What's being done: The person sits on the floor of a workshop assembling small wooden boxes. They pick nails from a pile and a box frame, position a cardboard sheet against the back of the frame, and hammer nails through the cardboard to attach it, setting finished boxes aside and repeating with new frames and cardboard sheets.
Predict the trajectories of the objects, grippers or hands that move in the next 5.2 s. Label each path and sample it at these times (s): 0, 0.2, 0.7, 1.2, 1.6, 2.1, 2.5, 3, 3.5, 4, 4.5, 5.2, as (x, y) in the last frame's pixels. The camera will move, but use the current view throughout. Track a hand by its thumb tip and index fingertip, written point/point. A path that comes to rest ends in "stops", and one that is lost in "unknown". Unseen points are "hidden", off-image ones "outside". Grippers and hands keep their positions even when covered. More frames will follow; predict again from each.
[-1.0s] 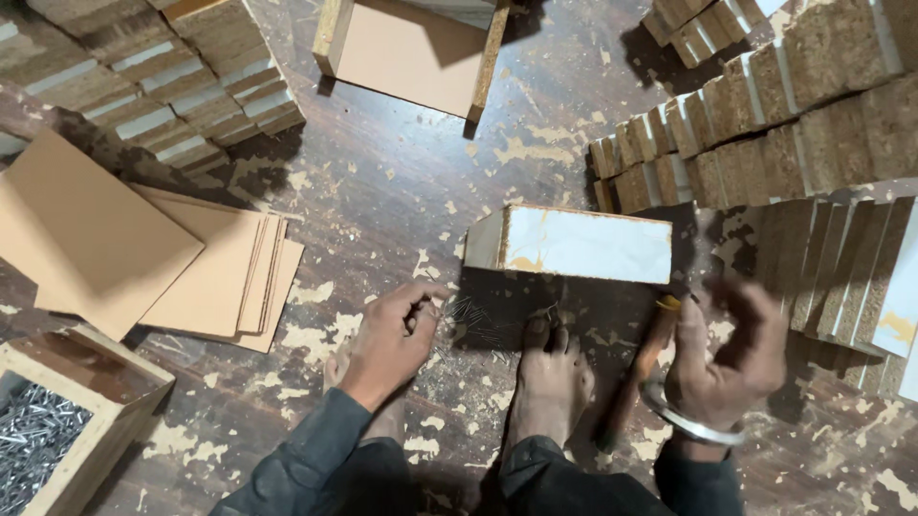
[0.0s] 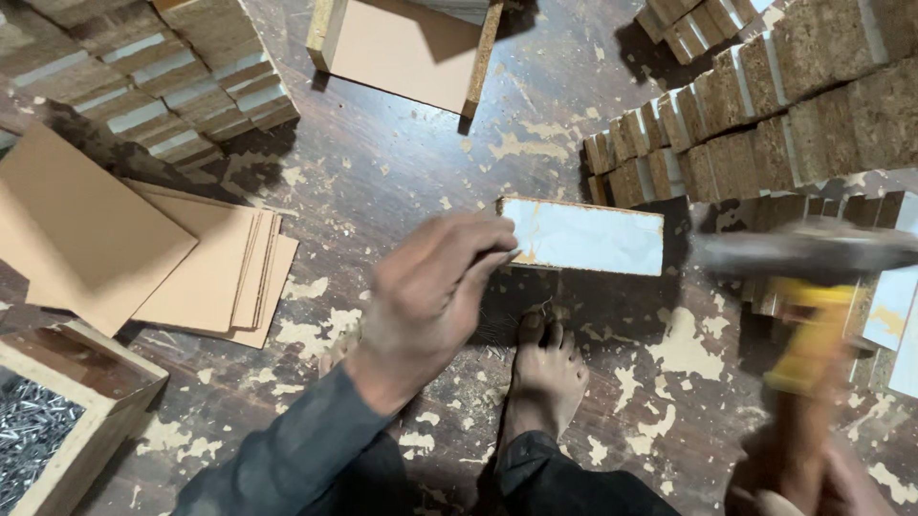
hammer with wooden handle and yellow tape: (806, 344) (659, 300) (637, 301) (609, 298) (618, 291) (622, 292) (624, 290) (616, 294) (656, 302) (802, 296) (628, 293) (838, 365)
wooden box frame with white marbled sides: (577, 239) (577, 239) (577, 239) (582, 245) (584, 247) (574, 251) (581, 249) (583, 242) (584, 234) (588, 233) (589, 226) (591, 218)
left hand: (506, 253)/(508, 240) (513, 249)/(511, 237) (509, 252)/(509, 240) (507, 249)/(510, 238) (504, 248)/(510, 240) (518, 278)/(501, 197) (524, 292)/(511, 198) (543, 289)/(508, 196) (546, 280)/(510, 200) (547, 288)/(511, 200) (538, 262)/(513, 199) (548, 272)/(514, 191)
right hand: (733, 442)/(728, 407) (692, 434)/(705, 393) (665, 407)/(683, 363) (670, 397)/(681, 367) (669, 405)/(685, 379) (653, 397)/(659, 372) (648, 394)/(652, 373) (652, 403)/(658, 379) (699, 417)/(700, 384) (740, 390)/(741, 381) (694, 396)/(694, 375) (724, 367)/(744, 344)

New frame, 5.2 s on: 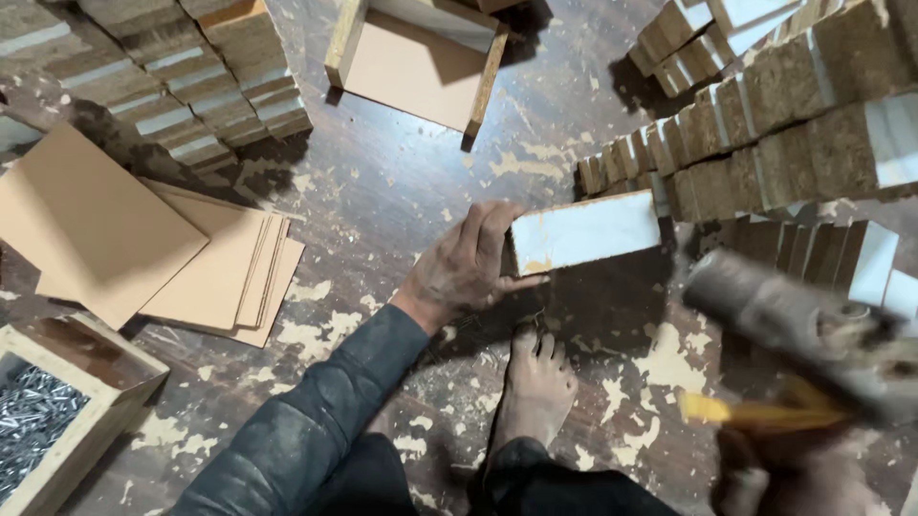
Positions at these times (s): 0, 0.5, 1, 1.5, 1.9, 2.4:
hammer with wooden handle and yellow tape: (806, 380) (687, 360) (636, 361) stops
wooden box frame with white marbled sides: (581, 235) (582, 232) (534, 248) (470, 210) (495, 206) (471, 232)
left hand: (540, 286)/(510, 208) (522, 296)/(503, 207) (470, 285)/(473, 225) (518, 237)/(566, 169) (483, 269)/(497, 141) (437, 293)/(350, 189)
right hand: (703, 381)/(722, 360) (662, 422)/(663, 427) (625, 371)/(679, 333) (546, 286)/(565, 221) (487, 254)/(499, 230) (548, 329)/(581, 300)

